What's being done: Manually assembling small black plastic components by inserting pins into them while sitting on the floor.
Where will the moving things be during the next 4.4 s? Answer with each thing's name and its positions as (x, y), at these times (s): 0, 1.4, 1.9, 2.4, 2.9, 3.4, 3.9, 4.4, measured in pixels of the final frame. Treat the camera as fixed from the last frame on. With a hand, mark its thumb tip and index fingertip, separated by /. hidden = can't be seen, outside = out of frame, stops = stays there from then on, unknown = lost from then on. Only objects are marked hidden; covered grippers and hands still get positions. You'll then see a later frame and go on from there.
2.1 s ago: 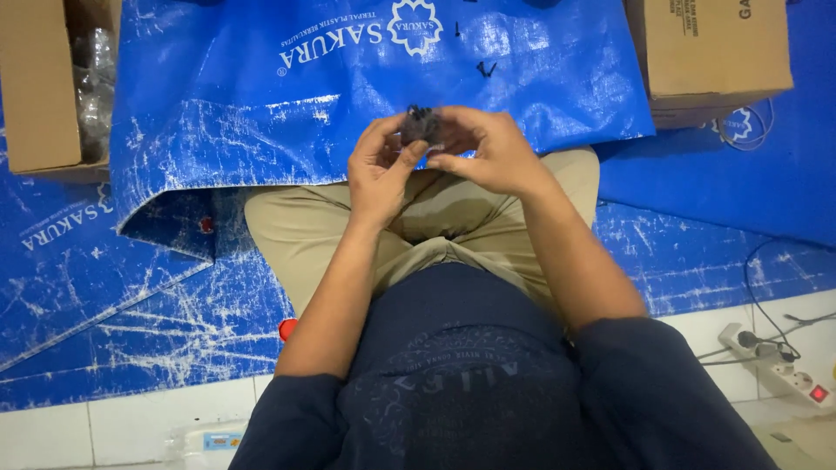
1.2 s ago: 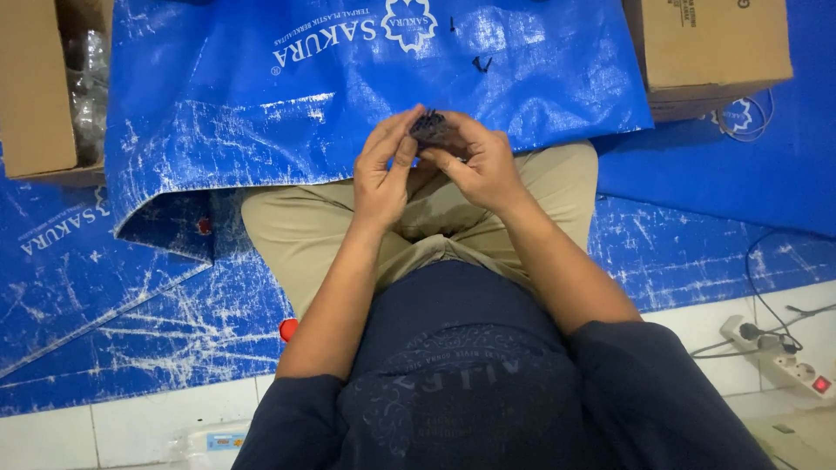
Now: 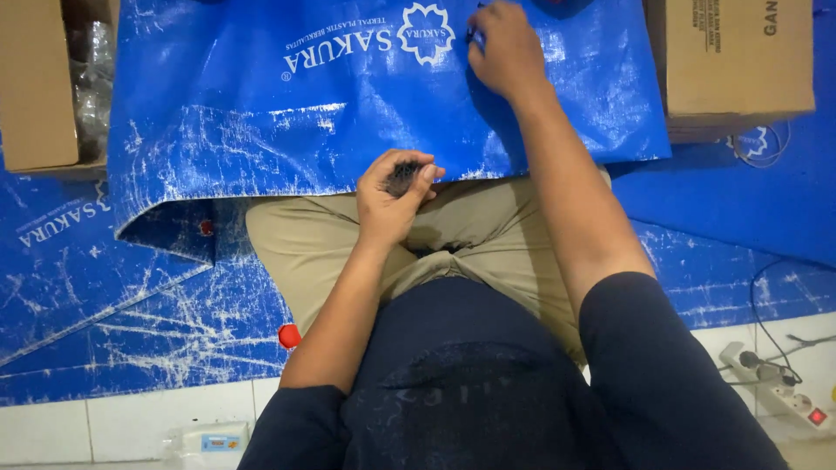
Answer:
small clear bag of black pins: (402, 178) (402, 174) (399, 173) (405, 175) (426, 114) (436, 97) (422, 89) (441, 82)
small black pin: (470, 37) (482, 55) (484, 60) (487, 65) (491, 72) stops
small black pin: hidden hidden hidden hidden (514, 27) (452, 39) hidden hidden
left hand: (433, 170)/(428, 163) (434, 168)/(423, 167) (431, 166)/(422, 165) (436, 171)/(424, 161) (458, 112)/(448, 100) (474, 100)/(459, 77) (457, 79)/(446, 78) (461, 104)/(450, 63)
right hand: (477, 43)/(474, 25) (504, 61)/(493, 52) (500, 66)/(496, 59) (512, 72)/(499, 46) (514, 41)/(524, 12) (459, 49)/(465, 16) (463, 95)/(456, 53) (442, 111)/(459, 60)

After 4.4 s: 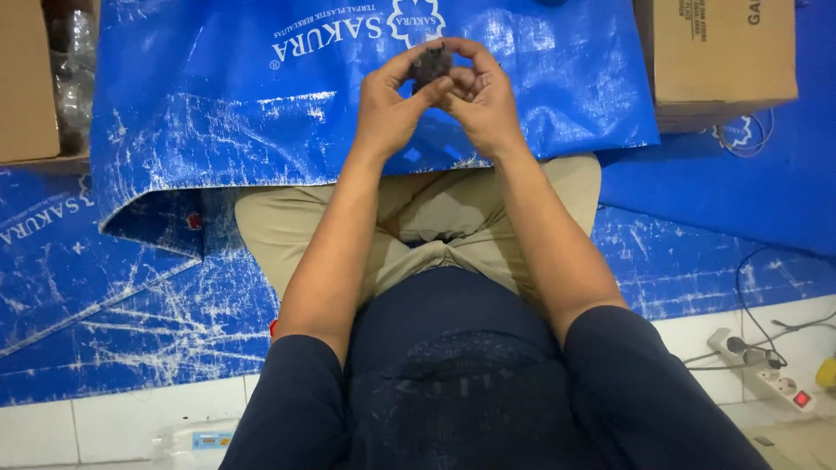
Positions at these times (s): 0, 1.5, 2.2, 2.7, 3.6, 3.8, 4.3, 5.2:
small clear bag of black pins: (430, 67) (427, 104) (428, 104) (432, 101) (430, 98) (432, 106) (421, 104) (389, 111)
left hand: (451, 89)/(439, 47) (441, 125)/(437, 87) (437, 117)/(433, 77) (430, 111)/(427, 86) (446, 116)/(425, 77) (464, 131)/(424, 71) (439, 117)/(429, 75) (422, 107)/(408, 94)
right hand: (431, 97)/(447, 44) (429, 130)/(445, 81) (432, 127)/(447, 74) (431, 125)/(443, 89) (434, 129)/(455, 93) (441, 126)/(454, 101) (424, 141)/(441, 106) (470, 79)/(473, 71)

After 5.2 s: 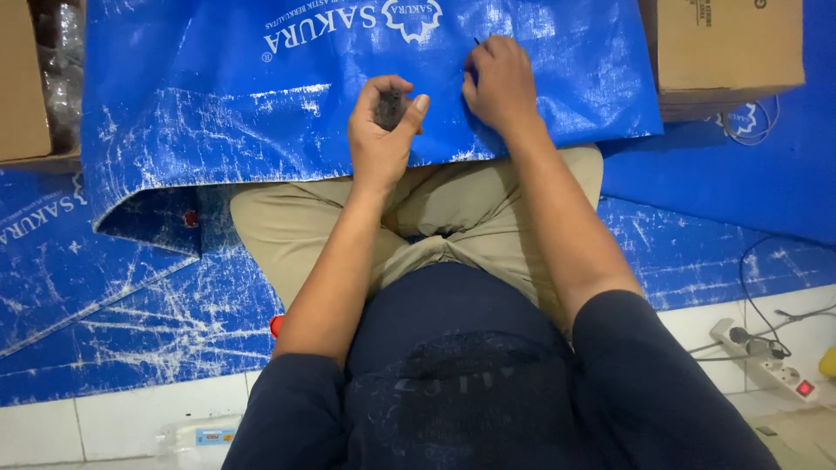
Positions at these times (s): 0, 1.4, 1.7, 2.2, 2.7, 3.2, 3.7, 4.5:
small clear bag of black pins: (388, 108) (395, 115) (394, 111) (402, 109) (398, 112) (397, 120) (401, 123) (405, 114)
small black pin: (477, 42) hidden (489, 12) (406, 85) hidden hidden hidden hidden
left hand: (422, 104)/(408, 90) (431, 105)/(414, 110) (430, 107)/(412, 95) (433, 108)/(418, 87) (430, 105)/(423, 95) (428, 111)/(421, 107) (435, 121)/(425, 109) (433, 107)/(418, 93)
right hand: (471, 74)/(473, 66) (497, 45)/(491, 42) (490, 27)/(492, 10) (416, 94)/(415, 77) (450, 39)/(444, 26) (485, 87)/(475, 68) (488, 76)/(475, 58) (441, 134)/(448, 88)

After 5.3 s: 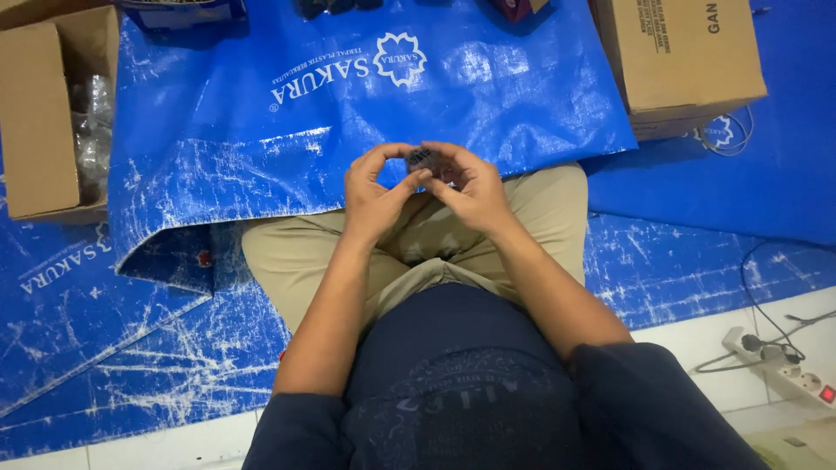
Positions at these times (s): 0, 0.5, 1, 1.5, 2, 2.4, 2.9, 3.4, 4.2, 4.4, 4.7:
small clear bag of black pins: (423, 162) (428, 161) (434, 161) (437, 163) (434, 163) (435, 159) (458, 160) (518, 91) outside (583, 2) (582, 10)
left hand: (431, 174)/(416, 155) (430, 170)/(419, 147) (431, 169)/(424, 149) (427, 170)/(427, 138) (436, 173)/(428, 151) (430, 169)/(421, 149) (451, 159)/(443, 157) (536, 60)/(525, 69) outside outside (510, 2)/outside
right hand: (424, 180)/(427, 145) (432, 176)/(427, 149) (433, 176)/(429, 150) (429, 183)/(439, 154) (428, 184)/(437, 152) (432, 181)/(441, 143) (450, 185)/(455, 150) (493, 109)/(506, 37) outside (544, 2)/outside (544, 0)/outside

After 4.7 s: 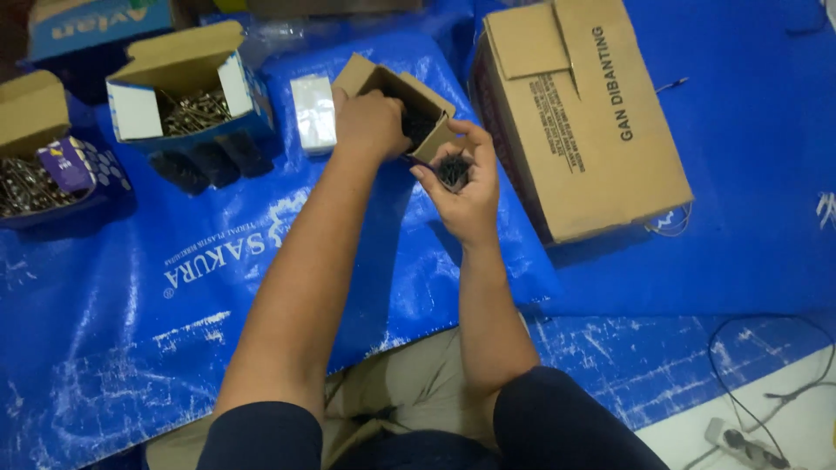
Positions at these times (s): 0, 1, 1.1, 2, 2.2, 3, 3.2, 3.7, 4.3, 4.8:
small clear bag of black pins: (452, 171) (456, 174) (456, 176) (460, 171) (458, 171) (461, 166) (441, 167) (366, 189) (366, 199) (365, 203)
pinch of black pins: hidden hidden hidden hidden hidden (386, 89) (340, 120) (322, 209) (335, 202) (335, 202)
left hand: (403, 140)/(395, 118) (392, 137)/(401, 130) (395, 139)/(402, 130) (387, 129)/(392, 135) (390, 136)/(396, 128) (384, 101)/(379, 83) (343, 133)/(332, 114) (320, 209)/(317, 195) (322, 194)/(320, 181) (329, 183)/(324, 164)
right hand: (412, 167)/(452, 123) (424, 169)/(441, 146) (423, 169)/(442, 146) (428, 163)/(443, 145) (428, 162)/(443, 145) (430, 163)/(443, 139) (408, 165)/(421, 148) (340, 199)/(343, 177) (341, 212)/(344, 192) (340, 215)/(346, 197)

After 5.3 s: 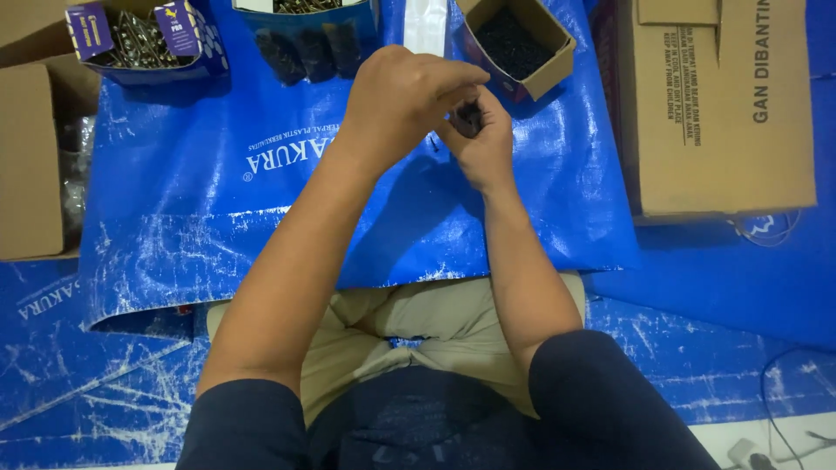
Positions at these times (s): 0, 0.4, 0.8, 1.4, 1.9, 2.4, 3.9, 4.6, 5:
small clear bag of black pins: (466, 119) (466, 120) (465, 123) (464, 123) (466, 115) (465, 117) (455, 91) (436, 104) (434, 102)
left hand: (474, 82)/(478, 72) (469, 88)/(476, 73) (469, 96)/(477, 82) (465, 139)/(474, 100) (465, 107)/(454, 103) (459, 98)/(453, 106) (458, 109)/(457, 79) (461, 113)/(460, 86) (469, 130)/(462, 110)
right hand: (433, 119)/(444, 94) (431, 127)/(445, 102) (427, 133)/(443, 92) (430, 136)/(446, 98) (435, 124)/(441, 100) (433, 131)/(448, 92) (457, 120)/(477, 92) (450, 129)/(468, 110) (447, 135)/(467, 115)

